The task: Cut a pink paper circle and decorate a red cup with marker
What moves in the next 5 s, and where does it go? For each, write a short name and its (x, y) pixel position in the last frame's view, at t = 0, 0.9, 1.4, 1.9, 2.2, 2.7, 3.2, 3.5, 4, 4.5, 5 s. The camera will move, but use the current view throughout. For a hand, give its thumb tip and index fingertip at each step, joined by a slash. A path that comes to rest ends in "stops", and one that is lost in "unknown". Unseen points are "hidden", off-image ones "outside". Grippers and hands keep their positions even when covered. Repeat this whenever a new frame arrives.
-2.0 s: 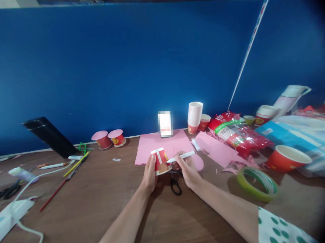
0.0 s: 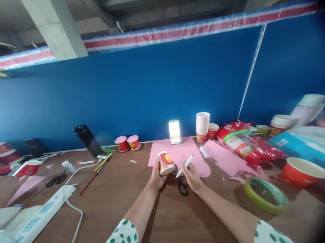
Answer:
white marker: (185, 166) (184, 166) (184, 166) (184, 166) (185, 167) (185, 168) (185, 167) (185, 167) (186, 168) (187, 167) (192, 162)
right hand: (179, 162)/(183, 172) (180, 162)/(184, 172) (179, 162)/(182, 171) (180, 162)/(183, 172) (179, 164)/(183, 173) (179, 166)/(184, 175) (180, 164)/(186, 174) (179, 164)/(186, 174) (181, 165)/(184, 173) (183, 163)/(184, 172) (187, 159)/(186, 164)

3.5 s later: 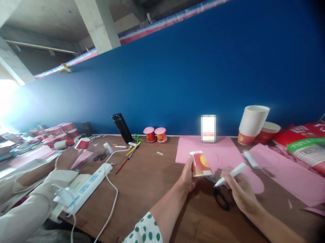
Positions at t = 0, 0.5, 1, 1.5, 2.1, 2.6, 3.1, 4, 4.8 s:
red paper cup with white tape strips: (201, 164) (201, 164) (202, 165) (204, 168) (205, 169) (206, 169) stops
white marker: (230, 175) (232, 176) (234, 175) (243, 171) (232, 173) stops
left hand: (191, 153)/(205, 158) (194, 155)/(205, 158) (196, 155)/(205, 158) (196, 155)/(208, 159) (198, 157)/(207, 160) (200, 158)/(207, 161) stops
right hand: (222, 170)/(229, 184) (225, 171)/(228, 182) (227, 169)/(228, 180) (235, 165)/(230, 170) (226, 169)/(220, 168) stops

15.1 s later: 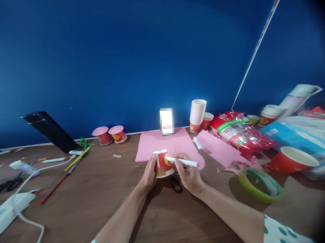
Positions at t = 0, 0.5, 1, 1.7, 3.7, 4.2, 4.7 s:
red paper cup with white tape strips: (163, 164) (163, 164) (163, 163) (162, 162) (160, 154) (159, 154) hidden
white marker: (182, 161) (181, 161) (181, 163) (188, 157) (178, 161) stops
left hand: (158, 154)/(165, 155) (157, 154)/(165, 155) (156, 153)/(165, 155) (154, 152)/(164, 154) (153, 154)/(161, 154) (154, 155)/(157, 153) unknown
right hand: (176, 159)/(172, 159) (176, 159)/(172, 161) (176, 161)/(172, 163) (181, 152)/(177, 151) (174, 160)/(170, 160) stops

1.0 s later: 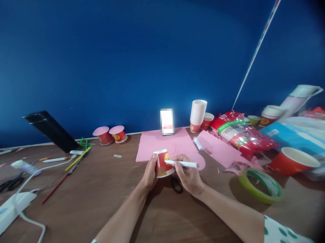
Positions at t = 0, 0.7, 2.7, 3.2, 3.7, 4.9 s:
red paper cup with white tape strips: (164, 163) (162, 162) (161, 154) (159, 154) hidden (160, 154)
white marker: (181, 163) (188, 157) (178, 162) stops
left hand: (157, 153)/(165, 155) (155, 152)/(165, 154) (153, 154)/(161, 154) (154, 155)/(158, 153) unknown
right hand: (176, 161)/(173, 163) (182, 152)/(177, 151) (174, 160)/(171, 160) stops

